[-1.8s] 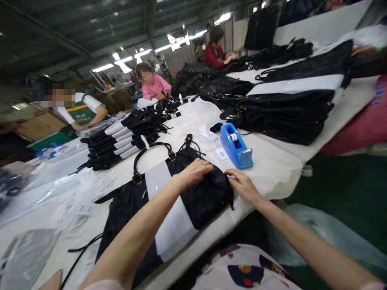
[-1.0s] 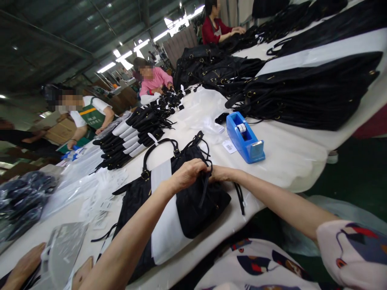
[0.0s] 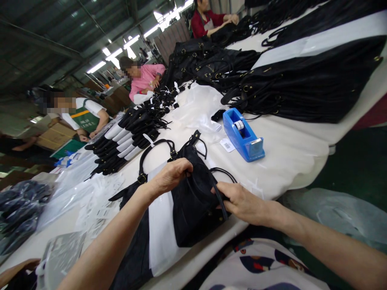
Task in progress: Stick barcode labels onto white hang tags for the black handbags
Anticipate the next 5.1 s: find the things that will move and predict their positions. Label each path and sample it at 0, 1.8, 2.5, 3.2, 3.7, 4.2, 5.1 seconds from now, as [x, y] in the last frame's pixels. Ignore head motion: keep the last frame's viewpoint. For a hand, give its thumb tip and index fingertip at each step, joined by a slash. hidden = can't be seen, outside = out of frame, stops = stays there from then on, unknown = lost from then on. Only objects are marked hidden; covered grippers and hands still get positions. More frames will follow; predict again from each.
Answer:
black handbag with white paper band: [163, 213] [177, 198] [152, 233] [163, 215] [158, 222] [158, 224] [173, 211]
left hand: [182, 172]/[190, 175] [219, 209]/[217, 199] [104, 289]/[104, 277] [133, 288]/[128, 270] outside/[126, 267] outside [144, 229]/[141, 218]
right hand: [222, 203]/[220, 204] [192, 177]/[190, 173] unknown

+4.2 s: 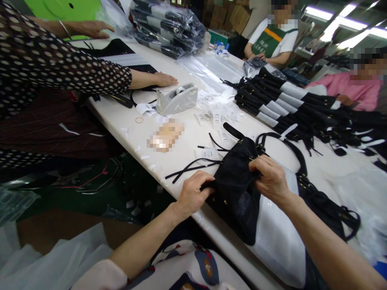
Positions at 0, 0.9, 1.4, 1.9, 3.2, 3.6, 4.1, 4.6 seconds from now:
black handbag with white paper band: [281, 216] [281, 220] [282, 213] [292, 219] stops
left hand: [212, 189]/[216, 183] [242, 179]/[251, 174] [239, 173]/[248, 169] [230, 169]/[233, 185] [193, 157]/[192, 144] [176, 150]/[169, 138] [151, 137]/[146, 129] unknown
right hand: [259, 174]/[253, 175] [255, 177]/[248, 178] [247, 178]/[237, 169] [238, 190]/[230, 177] [271, 264]/[268, 243] [263, 262]/[255, 243] unknown

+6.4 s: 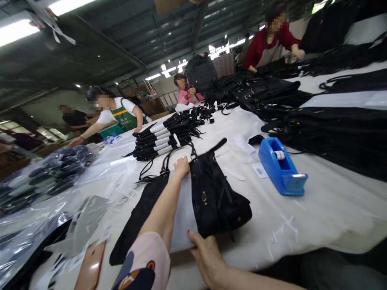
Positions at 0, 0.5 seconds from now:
left hand: [186, 163]/[186, 157] [195, 183]/[195, 177]
right hand: [191, 228]/[189, 225] [234, 174]/[230, 171]

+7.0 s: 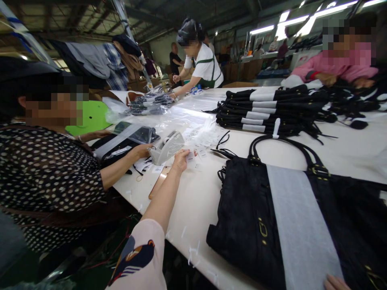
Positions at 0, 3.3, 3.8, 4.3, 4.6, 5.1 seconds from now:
white hang tag: [190, 154] [188, 158] [192, 160] [232, 211] [271, 239] [275, 242]
thin plastic tag fastener: hidden hidden [235, 176] [280, 225] [295, 237] [289, 230]
left hand: [191, 151]/[188, 150] [190, 156]/[188, 158] [195, 159]/[191, 160] [238, 194]/[231, 192] [267, 218]/[268, 215] [270, 224]/[273, 221]

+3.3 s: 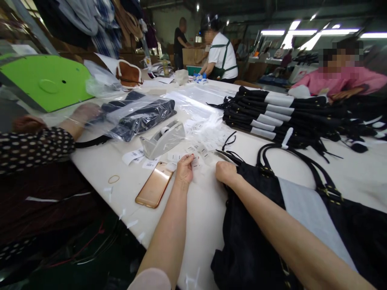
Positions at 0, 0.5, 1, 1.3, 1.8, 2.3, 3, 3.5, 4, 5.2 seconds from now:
white hang tag: [191, 157] [197, 160] [282, 267] outside outside outside outside [345, 265] [298, 220] [285, 184]
thin plastic tag fastener: hidden [270, 199] outside outside outside outside outside [331, 216] [281, 179] [289, 167]
left hand: [194, 155]/[191, 157] [201, 159]/[195, 160] [296, 241]/[279, 233] outside/[342, 282] outside/[336, 284] [360, 288]/outside [370, 270]/[353, 268] [319, 192]/[308, 196] [277, 170]/[268, 168] [281, 163]/[278, 166]

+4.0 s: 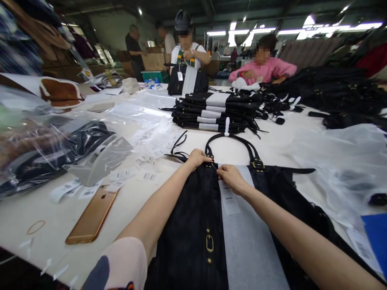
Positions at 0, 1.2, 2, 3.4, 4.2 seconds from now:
white hang tag: [230, 200] [212, 172] [210, 173] [209, 176] [209, 177]
thin plastic tag fastener: [216, 168] [212, 157] [212, 158] [213, 162] [213, 162]
left hand: [214, 160]/[207, 161] [208, 155]/[207, 158] [210, 157]/[210, 159] [212, 164]/[214, 166] [211, 165]/[214, 167]
right hand: [218, 171]/[218, 176] [219, 156]/[221, 152] [216, 155]/[216, 155] [214, 160]/[215, 162] [213, 161]/[215, 163]

